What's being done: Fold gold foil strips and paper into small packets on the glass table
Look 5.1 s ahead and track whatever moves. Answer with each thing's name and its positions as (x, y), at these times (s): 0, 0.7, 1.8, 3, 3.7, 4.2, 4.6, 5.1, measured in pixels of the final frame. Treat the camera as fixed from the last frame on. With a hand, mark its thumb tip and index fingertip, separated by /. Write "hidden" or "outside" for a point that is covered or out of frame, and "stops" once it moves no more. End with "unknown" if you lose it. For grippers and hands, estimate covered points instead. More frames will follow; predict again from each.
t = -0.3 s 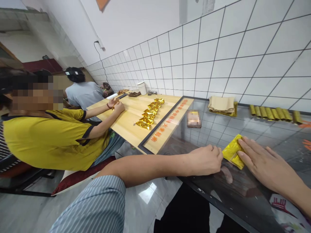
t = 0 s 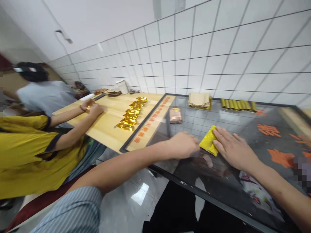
folded gold foil paper: (209, 141) (211, 141) (213, 139) (213, 134) stops
left hand: (195, 147)/(195, 148) (209, 139)/(214, 141) (208, 141)/(214, 140) (215, 143)/(212, 136) (211, 143)/(211, 134) (212, 143)/(212, 134) (212, 144)/(215, 134) (213, 146)/(212, 135)
right hand: (216, 142)/(213, 132) (214, 141)/(213, 129) (220, 137)/(214, 129) (220, 136)/(215, 128) (210, 142)/(214, 132) (212, 142)/(216, 133) (209, 139)/(211, 130) (213, 140)/(219, 132)

